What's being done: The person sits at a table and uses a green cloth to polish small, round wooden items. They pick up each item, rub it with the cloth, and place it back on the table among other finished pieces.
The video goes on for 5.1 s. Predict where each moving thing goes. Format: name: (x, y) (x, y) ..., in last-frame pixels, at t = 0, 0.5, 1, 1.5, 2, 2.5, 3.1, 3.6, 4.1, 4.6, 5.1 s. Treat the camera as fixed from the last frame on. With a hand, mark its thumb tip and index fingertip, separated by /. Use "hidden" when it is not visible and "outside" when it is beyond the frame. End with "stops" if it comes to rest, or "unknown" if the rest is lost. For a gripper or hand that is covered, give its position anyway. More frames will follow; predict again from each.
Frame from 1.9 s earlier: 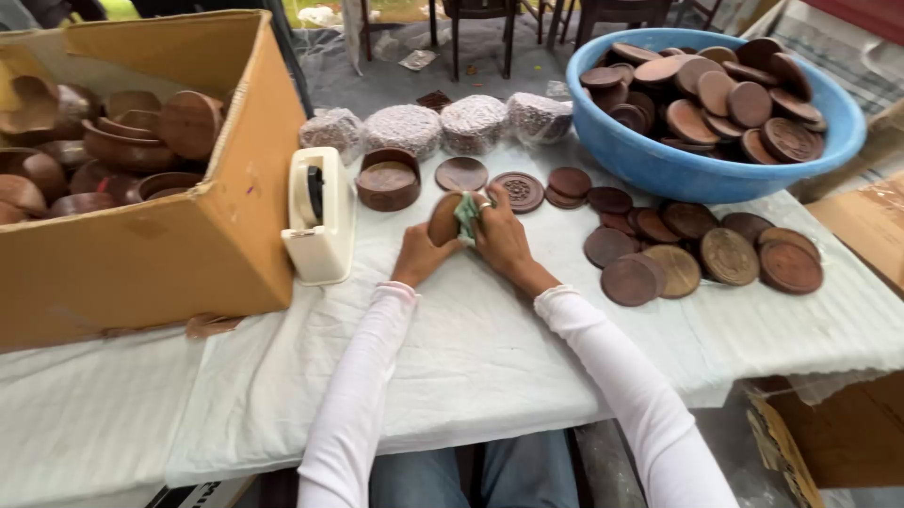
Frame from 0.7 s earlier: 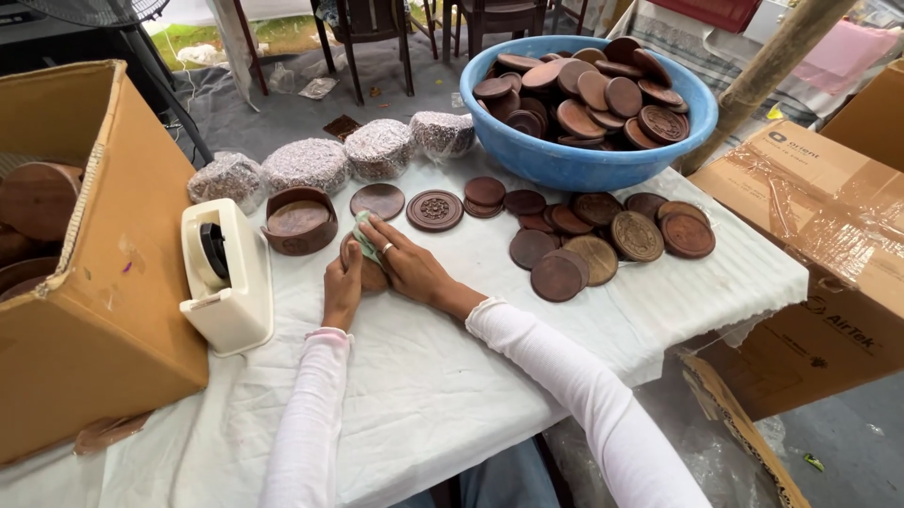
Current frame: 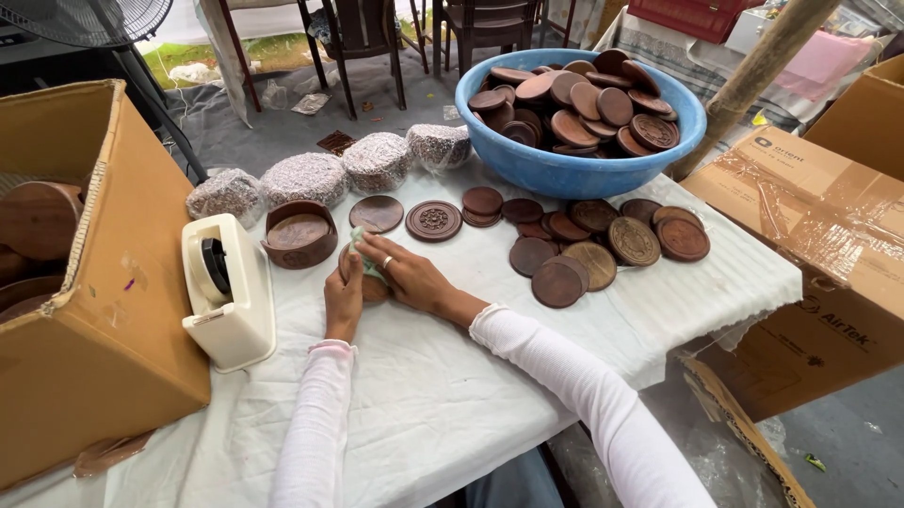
round brown wooden coaster: (367, 278) (369, 276) (360, 259) (367, 265) (362, 260) (370, 268) (372, 265) (372, 267) (374, 267) (365, 272) (365, 258)
green cloth: (364, 254) (365, 253) (368, 271) (369, 272) (366, 278) (380, 260) (375, 270) (371, 265) (374, 267) (364, 269) (357, 268)
left hand: (356, 253)/(359, 252) (357, 253)/(364, 255) (343, 251)/(355, 245) (354, 254)/(365, 256) (339, 255)/(358, 260) (343, 257)/(361, 249) (353, 257)/(364, 246) (353, 258)/(362, 243) (357, 258)/(366, 246) (384, 291)/(374, 261) (380, 286)/(358, 254)
right hand: (384, 269)/(359, 237) (384, 266)/(364, 232) (382, 281)/(357, 252) (384, 280)/(358, 262) (376, 285)/(355, 272) (384, 259)/(368, 237) (387, 256)/(372, 254) (382, 253)/(370, 246) (383, 252)/(369, 246) (370, 272)/(351, 266) (359, 291)/(340, 261)

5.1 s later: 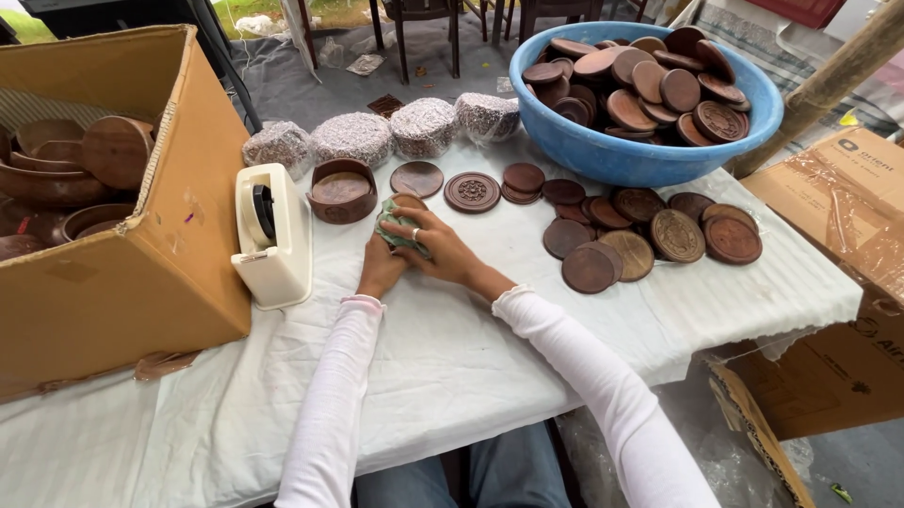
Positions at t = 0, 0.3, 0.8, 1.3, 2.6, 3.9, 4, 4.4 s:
green cloth: (397, 229) (429, 202) (422, 204) (416, 201) (428, 208) (434, 213) (416, 234) (439, 217)
right hand: (397, 251)/(382, 220) (428, 223)/(412, 201) (421, 229)/(407, 206) (420, 226)/(399, 209) (428, 220)/(416, 198) (447, 223)/(429, 204) (427, 238)/(409, 222) (445, 228)/(428, 211)

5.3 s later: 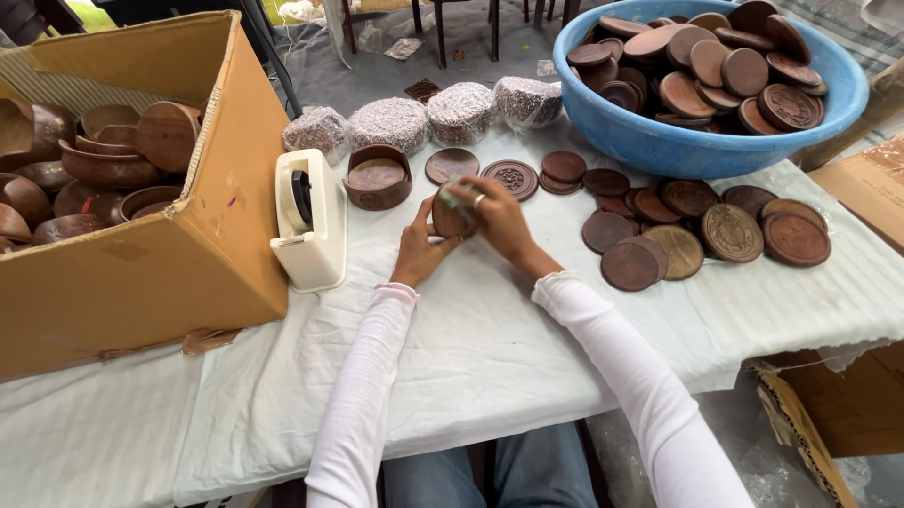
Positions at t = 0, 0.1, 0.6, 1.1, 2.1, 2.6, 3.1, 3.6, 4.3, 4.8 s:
round brown wooden coaster: (453, 213) (455, 209) (459, 212) (460, 201) (446, 201) (450, 207) (451, 214) (453, 219) (440, 228) (445, 226)
green cloth: (453, 196) (472, 192) (457, 192) (440, 215) (459, 209) (434, 194) (433, 190) (449, 205) (435, 207) (449, 206)
left hand: (461, 238)/(439, 191) (461, 237)/(440, 191) (464, 239)/(444, 195) (457, 233)/(441, 199) (439, 215)/(414, 198) (448, 223)/(433, 196) (455, 230)/(439, 200) (458, 231)/(446, 202) (458, 234)/(449, 229) (459, 233)/(450, 223)
right hand: (456, 213)/(442, 193) (473, 199)/(464, 174) (457, 205)/(452, 185) (448, 228)/(438, 209) (458, 227)/(457, 224) (453, 224)/(428, 188) (452, 212)/(422, 195) (454, 209)/(429, 189) (446, 227)/(422, 208) (453, 207)/(442, 196)

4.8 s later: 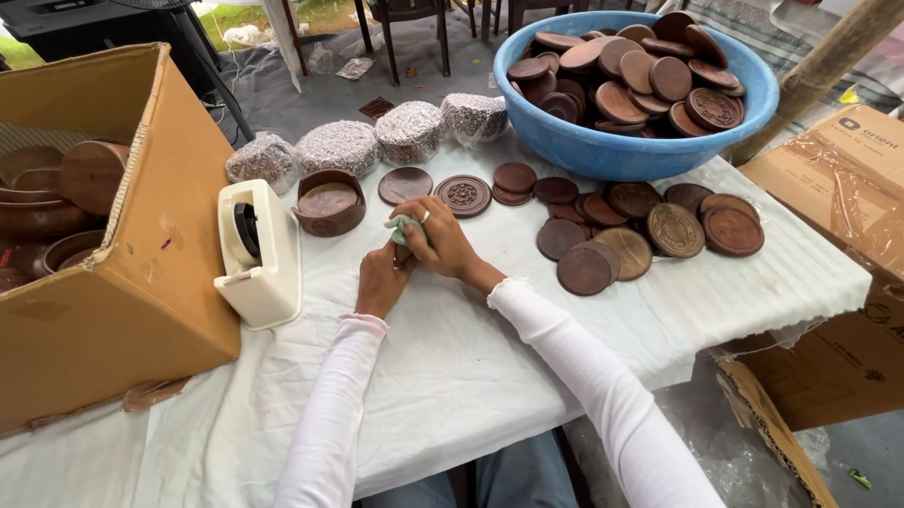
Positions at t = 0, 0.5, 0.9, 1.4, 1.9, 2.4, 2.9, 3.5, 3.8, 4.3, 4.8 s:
green cloth: (403, 229) (392, 238) (422, 224) (411, 229) (398, 232) (393, 238) (401, 229) (417, 215) (396, 233) (422, 223) (406, 232)
right hand: (406, 230)/(395, 218) (400, 246)/(384, 226) (426, 211)/(422, 195) (405, 242)/(399, 219) (398, 242)/(387, 219) (402, 246)/(382, 226) (410, 230)/(404, 203) (409, 218)/(405, 202) (401, 230)/(394, 206) (417, 219)/(414, 205) (403, 240)/(395, 219)

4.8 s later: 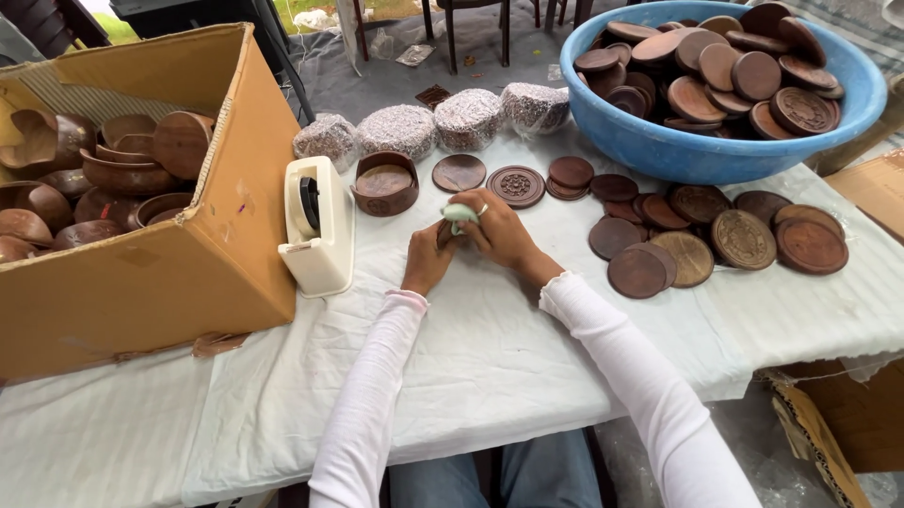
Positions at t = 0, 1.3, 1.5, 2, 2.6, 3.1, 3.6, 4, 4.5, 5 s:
round brown wooden coaster: (448, 231) (439, 213) (448, 219) (441, 211) (447, 221) (435, 217) (451, 225) (437, 221) (451, 247) (451, 247)
green cloth: (459, 216) (439, 214) (452, 201) (433, 222) (466, 207) (484, 210) (472, 206) (491, 185) (503, 206) (476, 227)
left hand: (462, 235)/(455, 227) (422, 212)/(430, 200) (422, 206)/(437, 195) (412, 208)/(428, 200) (428, 209)/(438, 201) (414, 209)/(419, 202) (429, 210)/(436, 204) (416, 210)/(420, 204) (446, 220)/(428, 202) (483, 231)/(469, 200)
right hand: (455, 223)/(450, 201) (449, 233)/(439, 215) (461, 227)/(447, 207) (440, 249)/(424, 219) (460, 224)/(471, 180) (488, 212)/(489, 192) (480, 206)/(505, 180) (502, 188)/(503, 169) (501, 203)/(523, 156) (473, 218)/(477, 157)

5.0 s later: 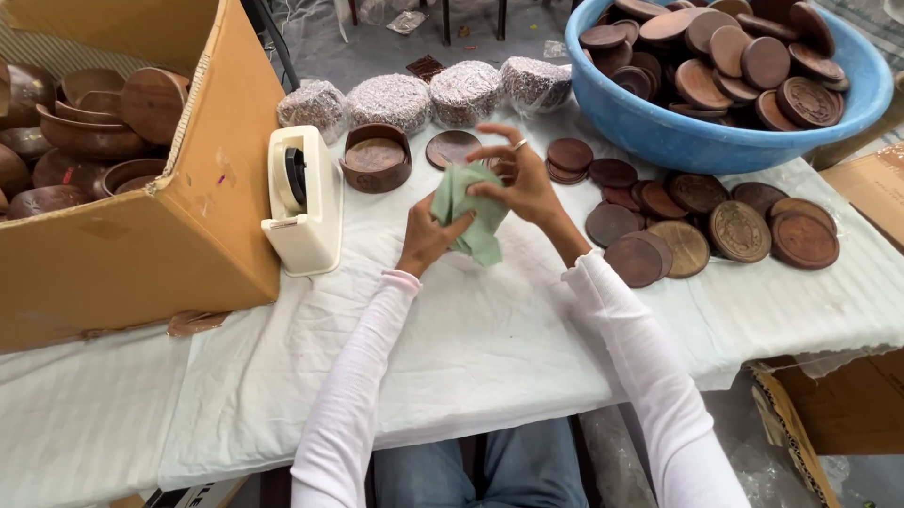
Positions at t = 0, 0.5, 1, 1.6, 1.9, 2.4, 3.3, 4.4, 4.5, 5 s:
round brown wooden coaster: (443, 228) (443, 228) (443, 228) (443, 228) (443, 228) (443, 228) (443, 228) (442, 223) (440, 222) (397, 226)
green cloth: (469, 209) (459, 201) (478, 191) (473, 218) (465, 234) (460, 221) (438, 203) (458, 185) (462, 187) (418, 189)
left hand: (475, 213)/(462, 181) (449, 195)/(456, 192) (473, 219)/(468, 201) (437, 195)/(419, 164) (468, 217)/(455, 190) (458, 208)/(448, 204) (435, 194)/(433, 187) (453, 225)/(416, 198) (442, 213)/(417, 194) (373, 223)/(377, 218)
right hand: (466, 198)/(472, 135) (477, 169)/(488, 155) (487, 163)/(494, 157) (469, 185)/(477, 156) (443, 218)/(451, 176) (473, 222)/(475, 210) (447, 202)/(438, 185) (463, 201)/(462, 178) (464, 188)/(472, 160) (415, 203)/(417, 178)

